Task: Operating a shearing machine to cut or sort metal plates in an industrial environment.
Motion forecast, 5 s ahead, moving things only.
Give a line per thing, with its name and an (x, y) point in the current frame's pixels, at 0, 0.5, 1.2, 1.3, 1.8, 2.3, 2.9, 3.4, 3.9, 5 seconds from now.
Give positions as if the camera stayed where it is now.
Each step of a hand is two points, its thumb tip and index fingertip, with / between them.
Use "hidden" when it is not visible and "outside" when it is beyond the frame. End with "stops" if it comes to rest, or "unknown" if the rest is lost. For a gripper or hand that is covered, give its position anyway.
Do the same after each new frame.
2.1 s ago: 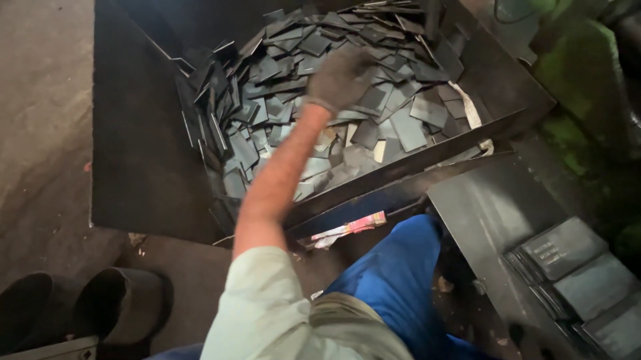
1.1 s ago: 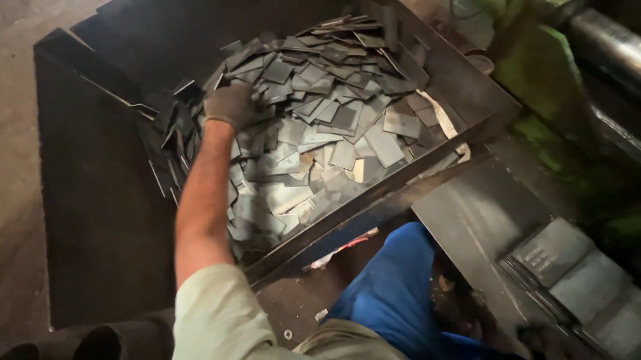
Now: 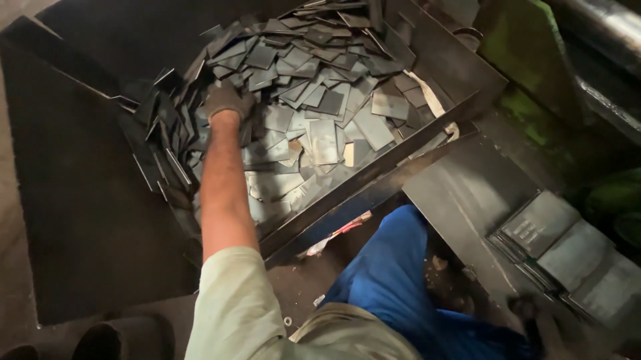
bunch of flat metal plates: hidden hidden hidden hidden (330, 133) (412, 191) (513, 330) (471, 347) (461, 346) (485, 213)
left hand: (255, 97)/(230, 84) (297, 126)/(286, 112) (340, 132)/(316, 89) (340, 129)/(322, 90) (344, 152)/(338, 132) (393, 163)/(429, 184) (479, 262)/(547, 312) outside (459, 319)/(479, 340) (489, 228)/(498, 193)
right hand: (559, 327)/(546, 318) (546, 313)/(531, 300) (528, 305)/(518, 296) (527, 307)/(518, 297) (518, 311)/(510, 304) (519, 319)/(515, 306) outside/(583, 332) (452, 358)/(518, 320) (453, 355)/(530, 330) outside

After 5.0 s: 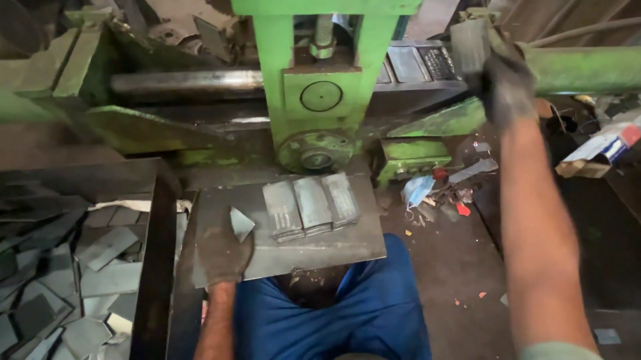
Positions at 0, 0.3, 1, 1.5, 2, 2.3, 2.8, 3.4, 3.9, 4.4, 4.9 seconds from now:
stamped metal plate: (469, 46) (387, 153) (328, 201) (333, 196) stops
stamped metal plate: (406, 65) (406, 65) (406, 65) (397, 60) (423, 62) (323, 198) (305, 201) (310, 204) stops
stamped metal plate: (383, 72) (383, 72) (383, 72) (383, 72) hidden hidden hidden hidden hidden (359, 183) (265, 213)
left hand: (254, 228)/(231, 206) (248, 229)/(224, 206) (248, 232)/(224, 209) (248, 231)/(225, 207) (247, 232)/(224, 209) (248, 233)/(225, 210) (249, 233)/(226, 210) (249, 230)/(229, 207) (249, 231)/(226, 208) (248, 234)/(227, 210) (245, 216)/(242, 203)
right hand: (486, 64)/(479, 66) (407, 170)/(407, 166) (333, 234)/(320, 172) (390, 82)/(404, 73) (438, 67)/(436, 50) (338, 202)/(337, 175) (319, 222)/(313, 189) (375, 130)/(382, 117) (380, 47)/(391, 45) (384, 181)/(380, 174) (275, 225)/(277, 178)

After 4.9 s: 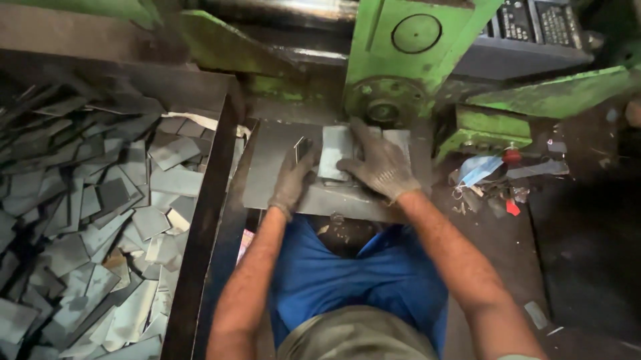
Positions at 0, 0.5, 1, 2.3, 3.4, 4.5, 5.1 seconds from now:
bunch of flat metal plates: (299, 151) (304, 150) (358, 248) (558, 27) hidden hidden hidden
stamped metal plate: (337, 152) (340, 156) (355, 150) stops
grey metal plate: hidden hidden hidden hidden (551, 14) (524, 16) (524, 16)
grey metal plate: hidden hidden hidden hidden hidden (586, 8) (606, 31)
left hand: (311, 153)/(308, 140) (315, 157)/(312, 140) (339, 210)/(358, 205) (300, 178)/(300, 169) (302, 181)/(302, 172) (301, 176)/(301, 166) (300, 177)/(297, 166)
right hand: (341, 168)/(353, 122) (346, 185)/(327, 121) (355, 260)/(351, 195) (550, 40)/(564, 8) (530, 32)/(543, 11) (572, 31)/(587, 16) (474, 161)/(512, 150)

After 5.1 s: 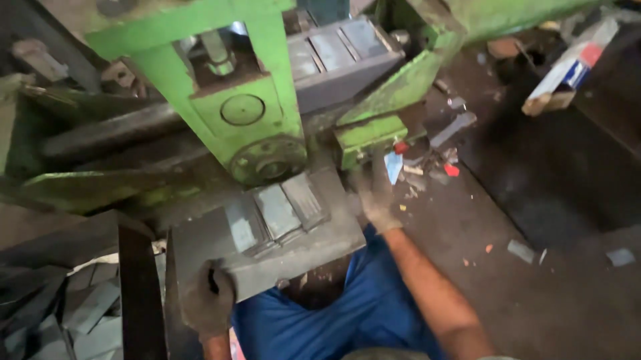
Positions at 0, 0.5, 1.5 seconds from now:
right hand: (355, 171)/(377, 147) (308, 104)/(304, 86) (364, 164)/(386, 140)

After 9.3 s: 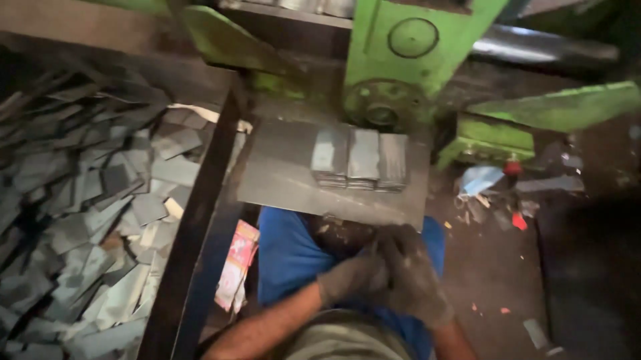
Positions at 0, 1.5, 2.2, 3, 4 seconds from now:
bunch of flat metal plates: (386, 262) (438, 222) (417, 218) (408, 228) (404, 229)
grey metal plate: outside outside outside (315, 156) (330, 170)
left hand: (377, 276)/(377, 263) (338, 138)/(332, 111) (287, 3)/outside (295, 153)/(294, 134) (310, 147)/(318, 133)
right hand: (366, 285)/(377, 235) (401, 228)/(458, 205) (382, 221)/(419, 208) (380, 232)/(423, 206) (384, 234)/(425, 206)

